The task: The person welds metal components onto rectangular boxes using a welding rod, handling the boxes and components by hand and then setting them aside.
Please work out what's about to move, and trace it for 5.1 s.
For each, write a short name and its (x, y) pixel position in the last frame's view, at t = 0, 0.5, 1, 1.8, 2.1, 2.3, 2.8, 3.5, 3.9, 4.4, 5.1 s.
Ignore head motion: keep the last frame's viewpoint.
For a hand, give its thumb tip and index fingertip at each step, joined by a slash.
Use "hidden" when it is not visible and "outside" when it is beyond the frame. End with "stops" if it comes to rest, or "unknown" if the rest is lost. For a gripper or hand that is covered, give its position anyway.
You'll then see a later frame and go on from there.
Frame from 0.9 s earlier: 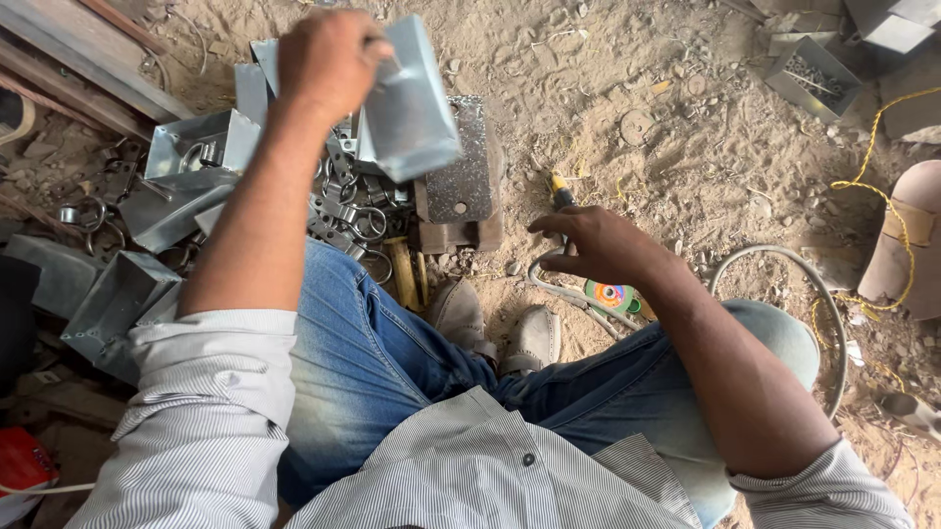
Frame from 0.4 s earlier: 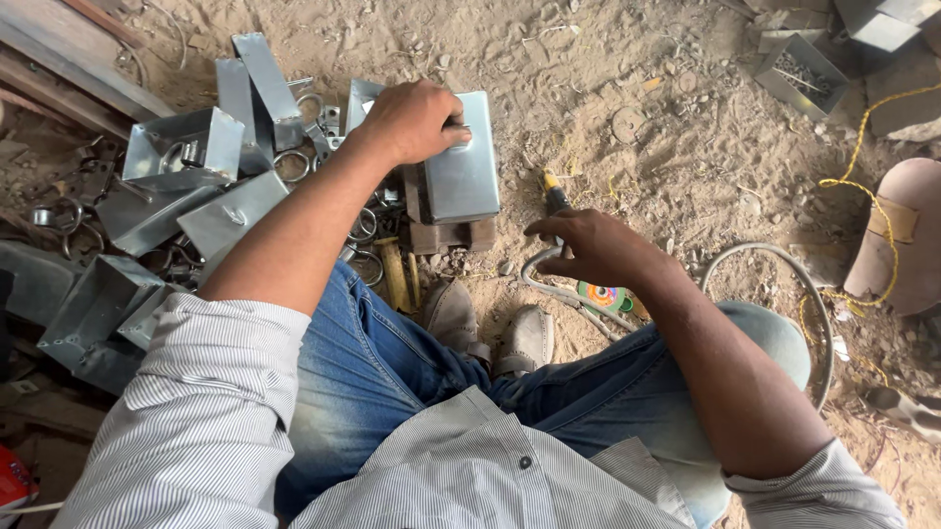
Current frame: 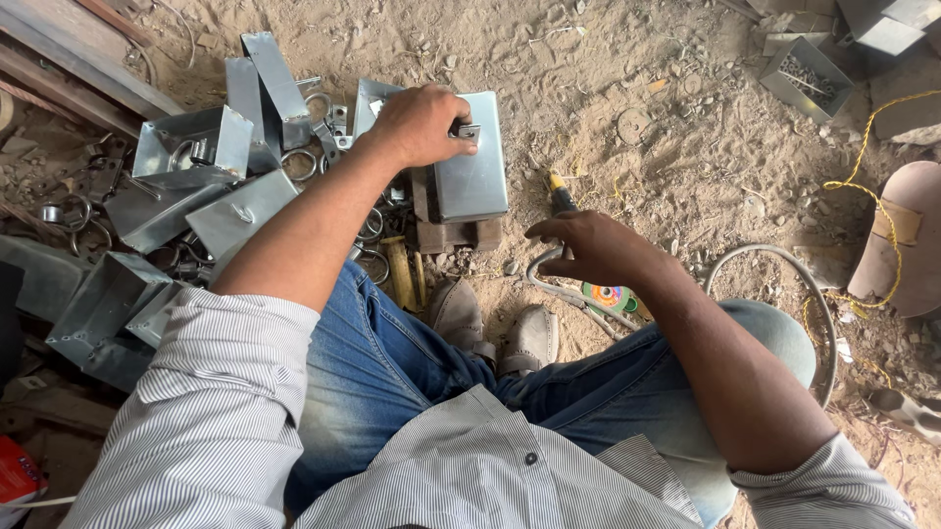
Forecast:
galvanized rectangular metal box with a protruding tab: (469, 157) (470, 160) (473, 155) (469, 151) (464, 147) (462, 139) (454, 126) (506, 141) (484, 116) (436, 112) (464, 119)
left hand: (470, 155)/(459, 135) (472, 149)/(452, 135) (470, 139)/(444, 142) (440, 126)/(428, 145) (438, 111)/(425, 134) (443, 95)/(438, 112) (462, 114)/(453, 95) (522, 187)/(555, 171) (473, 103)/(484, 68) (400, 69)/(411, 69) (469, 60)/(454, 49)

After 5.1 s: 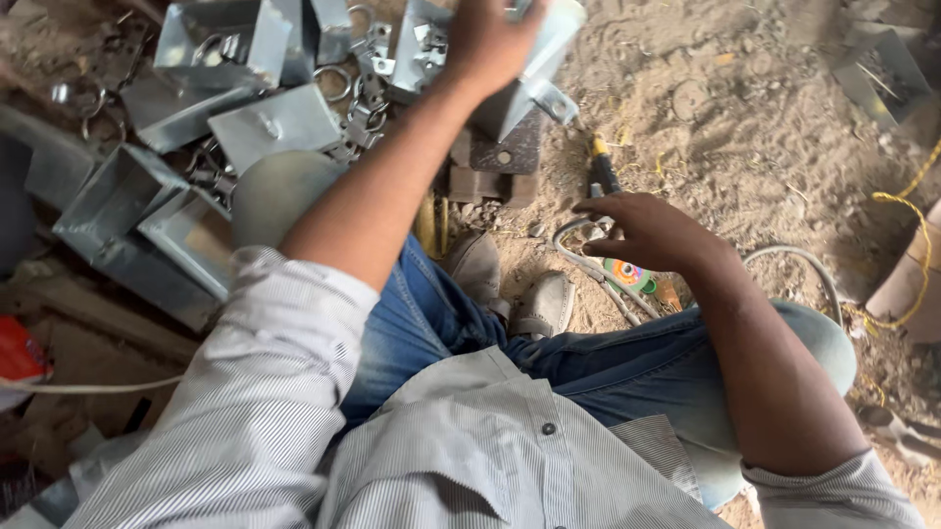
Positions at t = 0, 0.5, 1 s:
galvanized rectangular metal box with a protruding tab: (526, 66) (521, 70) (496, 78)
left hand: outside (558, 27)/outside (244, 75)/(221, 40)

